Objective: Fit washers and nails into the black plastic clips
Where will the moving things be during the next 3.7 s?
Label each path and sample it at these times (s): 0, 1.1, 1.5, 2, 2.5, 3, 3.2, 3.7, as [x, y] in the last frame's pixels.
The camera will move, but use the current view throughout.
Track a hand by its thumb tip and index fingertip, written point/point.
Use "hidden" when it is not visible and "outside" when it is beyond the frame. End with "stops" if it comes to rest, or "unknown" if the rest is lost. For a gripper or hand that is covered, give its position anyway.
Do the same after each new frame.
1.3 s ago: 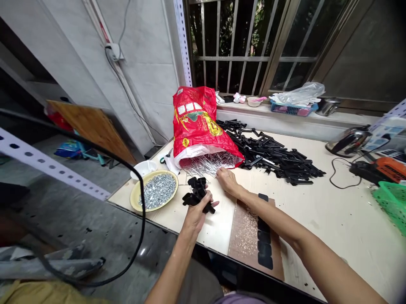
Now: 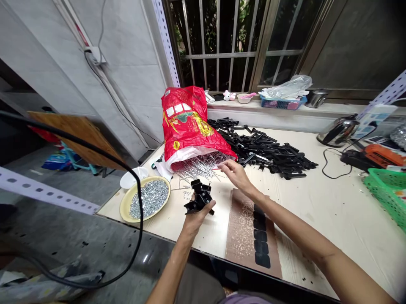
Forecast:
bunch of black plastic clips: [199, 196] [205, 193] [201, 194] [189, 191] [201, 185] [198, 185] [197, 185] [192, 184]
left hand: [213, 201]/[208, 194] [216, 200]/[210, 189] [213, 200]/[207, 191] [204, 190]/[202, 189] [213, 191]/[209, 189] [210, 190]/[205, 185] [209, 189]/[204, 185] [205, 187]/[200, 183]
right hand: [219, 169]/[217, 171] [216, 163]/[218, 152] [217, 168]/[216, 170] [228, 176]/[220, 169] [209, 175]/[210, 175] [207, 181]/[209, 181] [205, 179]/[204, 174] [218, 175]/[217, 176]

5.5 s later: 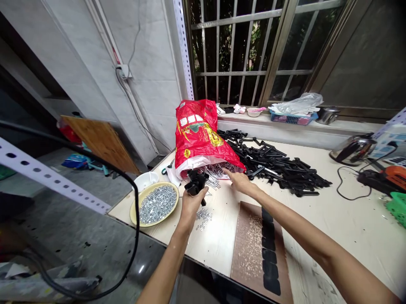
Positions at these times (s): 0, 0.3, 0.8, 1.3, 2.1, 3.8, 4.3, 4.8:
bunch of black plastic clips: [196, 182] [213, 185] [222, 191] [233, 185] [240, 180] [270, 187] hidden hidden
black plastic clip with nail: hidden hidden hidden hidden hidden hidden [294, 207] [292, 252]
left hand: [208, 187]/[204, 187] [215, 193]/[211, 185] [234, 199]/[226, 196] [244, 190]/[241, 190] [250, 192]/[244, 190] [267, 196]/[272, 184] [296, 211]/[310, 194] [271, 253]/[284, 235]
right hand: [231, 181]/[224, 170] [232, 164]/[231, 152] [228, 185]/[224, 178] [243, 180]/[234, 173] [246, 187]/[240, 179] [293, 199]/[290, 188] [306, 202]/[295, 204] [275, 218]/[268, 212]

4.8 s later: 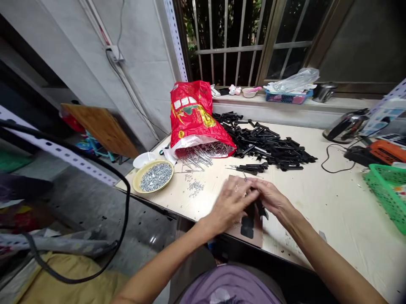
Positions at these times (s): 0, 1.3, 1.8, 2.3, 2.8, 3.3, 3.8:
left hand: [244, 208]/[254, 194] [211, 188]/[210, 189] [215, 188]/[214, 188] [219, 190]/[218, 189] [220, 190]/[220, 188] [224, 189]/[221, 190] [224, 190]/[222, 192]
right hand: [249, 182]/[246, 180] [220, 192]/[217, 189] [225, 192]/[223, 191] [226, 194]/[226, 194] [228, 194]/[227, 194] stops

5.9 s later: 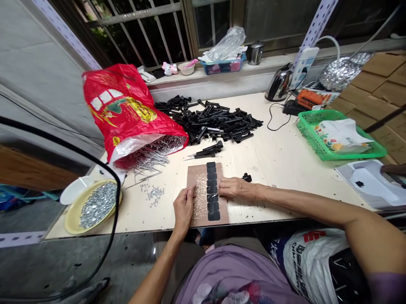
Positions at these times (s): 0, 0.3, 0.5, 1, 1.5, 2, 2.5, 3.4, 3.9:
black plastic clip with nail: [246, 178] [248, 184] [265, 178] [258, 183] stops
black plastic clip with nail: hidden hidden hidden [210, 154] [203, 157] [196, 198] [207, 194] [223, 197] [245, 174]
left hand: [193, 189]/[197, 187] [193, 190]/[197, 187] [191, 191]/[196, 188] [153, 208]/[157, 203] [144, 228]/[148, 225] [140, 211]/[146, 207] [154, 204]/[159, 200] [177, 198]/[179, 196] [182, 188]/[190, 183]
right hand: [222, 193]/[221, 195] [221, 193]/[220, 196] [235, 182]/[233, 182] [190, 161]/[195, 162] [185, 159]/[187, 158] [155, 209]/[154, 205] [168, 202]/[169, 199] [187, 197]/[187, 197] [213, 176]/[211, 176]

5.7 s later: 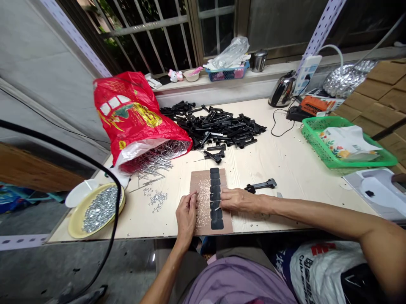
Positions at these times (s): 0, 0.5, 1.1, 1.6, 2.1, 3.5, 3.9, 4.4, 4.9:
black plastic clip with nail: [250, 188] [261, 177] stops
black plastic clip with nail: hidden [205, 156] [214, 172] [195, 211] [212, 204] [230, 191] [232, 197] [230, 199] [250, 171]
left hand: [195, 197]/[197, 192] [191, 205]/[195, 198] [150, 217]/[155, 216] [159, 209]/[163, 205] [170, 205]/[172, 202] [191, 198]/[192, 196] [192, 198]/[193, 197] [192, 198]/[193, 197] [201, 198]/[195, 184]
right hand: [223, 201]/[226, 206] [205, 154]/[207, 154] [195, 165]/[193, 163] [172, 208]/[171, 205] [184, 202]/[184, 202] [200, 197]/[201, 198] [199, 198]/[201, 198] [199, 198]/[201, 200] [221, 172]/[223, 174]

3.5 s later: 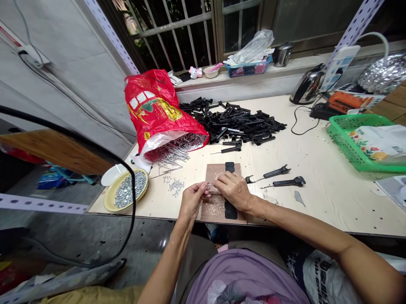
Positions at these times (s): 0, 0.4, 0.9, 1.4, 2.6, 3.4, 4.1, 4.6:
black plastic clip with nail: [249, 179] [250, 186] [248, 187] [268, 164] [269, 181] [268, 179] stops
black plastic clip with nail: [231, 149] [231, 149] [231, 149] [231, 149] [231, 149] [233, 149] [216, 175] [205, 191]
left hand: [209, 185]/[209, 184] [209, 185]/[209, 185] [209, 185]/[210, 185] [217, 186]/[211, 174] [213, 186]/[207, 174] [148, 212]/[152, 207] [150, 214]/[152, 217] [174, 193]/[176, 194]
right hand: [216, 185]/[217, 187] [215, 187]/[217, 187] [216, 187]/[216, 188] [237, 165]/[239, 167] [239, 193]/[240, 196] [220, 152]/[222, 152] [205, 175]/[201, 173] [188, 194]/[183, 192]

